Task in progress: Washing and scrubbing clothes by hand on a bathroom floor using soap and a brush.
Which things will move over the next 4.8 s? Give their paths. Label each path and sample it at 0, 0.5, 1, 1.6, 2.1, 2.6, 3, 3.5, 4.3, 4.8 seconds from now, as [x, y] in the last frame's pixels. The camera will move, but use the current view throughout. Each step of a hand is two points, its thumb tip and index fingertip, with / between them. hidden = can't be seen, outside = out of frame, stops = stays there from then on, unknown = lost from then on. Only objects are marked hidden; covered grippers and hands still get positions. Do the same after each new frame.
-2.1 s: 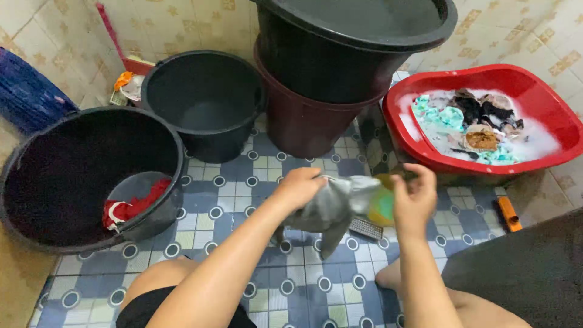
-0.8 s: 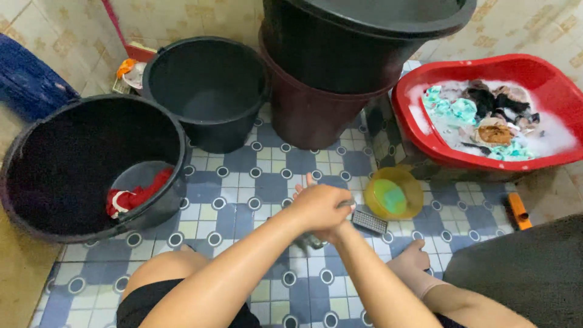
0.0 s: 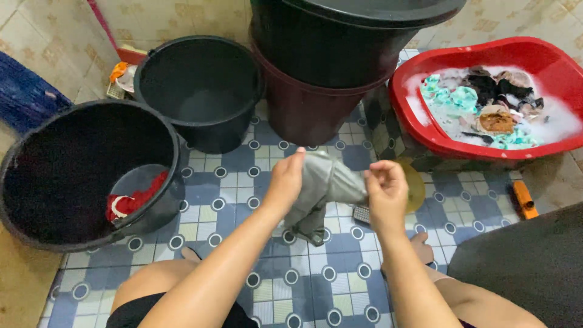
grey garment: [319, 190] [322, 191] [331, 206] [321, 191] [348, 154] [323, 174] [310, 156] [304, 197] [285, 159] [293, 123]
left hand: [300, 151]/[305, 171] [327, 166]/[328, 156] [312, 181]/[319, 155] [322, 164]/[332, 141] [345, 135]/[351, 129] [326, 202]/[306, 129] [322, 162]/[316, 145] [329, 179]/[330, 176] [308, 164]/[313, 156] [305, 126]/[293, 115]
right hand: [365, 175]/[375, 168] [344, 155]/[336, 138] [357, 159]/[338, 141] [329, 155]/[332, 144] [306, 171]/[316, 152] [317, 170]/[324, 131] [330, 152]/[330, 103] [319, 146]/[315, 141] [313, 196]/[312, 184] [287, 196]/[305, 155]

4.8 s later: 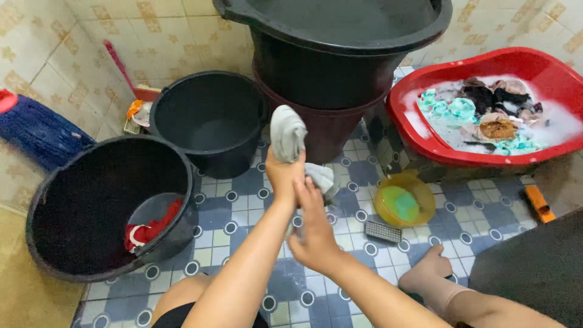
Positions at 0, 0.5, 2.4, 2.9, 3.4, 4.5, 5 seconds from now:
grey garment: [293, 150] [295, 157] [140, 170] hidden hidden hidden hidden
mint green patterned child's shirt: [449, 108] [449, 108] [449, 108] [451, 108] [446, 116] [492, 96] [456, 130]
left hand: [305, 152]/[292, 143] [314, 166]/[303, 156] [157, 185]/[157, 159] unknown
right hand: [292, 224]/[306, 183] [305, 211]/[301, 182] [386, 191]/[378, 178] [436, 128]/[434, 105] [431, 131]/[433, 124] [500, 96]/[503, 86] [429, 149]/[423, 140]

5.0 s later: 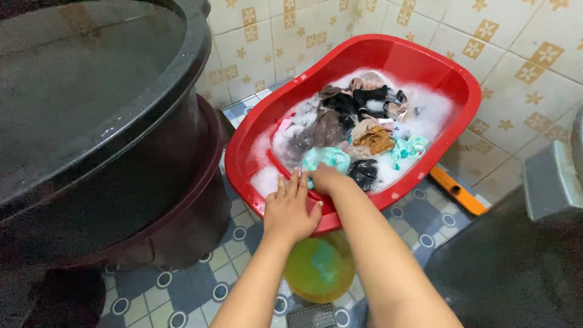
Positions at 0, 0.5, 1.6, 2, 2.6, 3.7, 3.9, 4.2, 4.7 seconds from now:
mint green patterned child's shirt: [325, 162] [278, 155] outside outside outside outside outside outside outside
left hand: [317, 206]/[301, 172] [303, 181]/[266, 143] outside outside outside outside outside outside outside
right hand: [314, 181]/[304, 172] [286, 158]/[293, 148] outside outside outside outside outside outside outside/[229, 320]

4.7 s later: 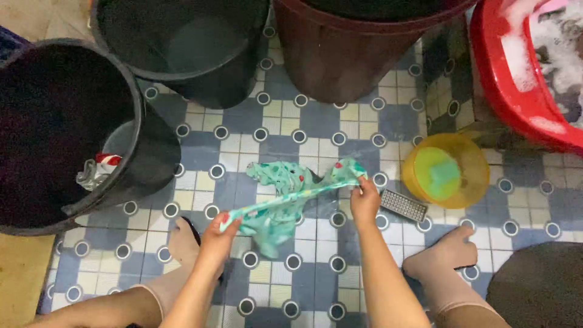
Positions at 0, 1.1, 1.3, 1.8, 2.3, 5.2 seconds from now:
mint green patterned child's shirt: [287, 196] [297, 198] [295, 199] [288, 199] [314, 113] hidden
left hand: [241, 220]/[241, 220] [253, 224]/[257, 223] [246, 220]/[249, 217] [241, 211]/[244, 207] [187, 128]/[195, 112] unknown
right hand: [355, 186]/[357, 175] [359, 190]/[357, 196] [351, 198]/[355, 191] [352, 185]/[356, 191] [454, 105]/[456, 111] [396, 177]/[394, 174]

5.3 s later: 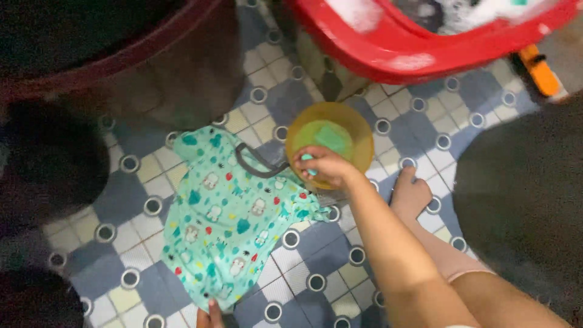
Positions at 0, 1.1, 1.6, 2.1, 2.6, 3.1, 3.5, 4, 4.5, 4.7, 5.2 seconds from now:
mint green patterned child's shirt: hidden [249, 230] [242, 235] [244, 248] [245, 259] [245, 271] [218, 260] [232, 218] [261, 222] stops
right hand: [300, 168]/[297, 163] [280, 245]/[278, 242] [238, 230]/[229, 219] [225, 208]/[214, 202] [223, 215]/[201, 203] [239, 183]/[230, 175] [234, 175]/[238, 172] [324, 222]/[324, 209] [298, 228]/[283, 216] [286, 239]/[275, 218] [251, 221]/[243, 204]

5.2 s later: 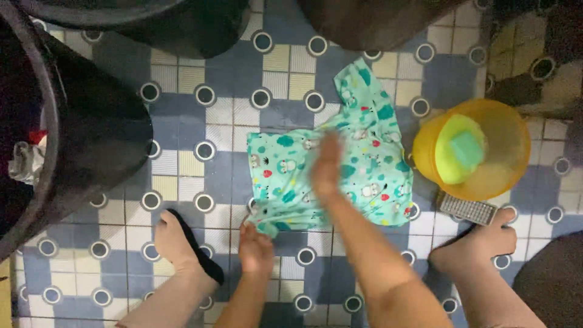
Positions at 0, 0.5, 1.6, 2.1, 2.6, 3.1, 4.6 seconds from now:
mint green patterned child's shirt: [332, 169] [310, 184] [306, 197] [313, 205] [316, 200] [320, 164] [314, 179]
left hand: [251, 228]/[255, 223] [239, 220]/[250, 214] [279, 237]/[270, 230] [241, 210]/[239, 200] [255, 197]/[243, 179] [307, 212]/[302, 171] [317, 204]/[318, 180]
right hand: [323, 163]/[326, 143] [323, 169]/[322, 147] [301, 162]/[294, 147] [406, 179]/[401, 168] [328, 200]/[323, 182] [348, 161]/[364, 146] [336, 175]/[343, 167]

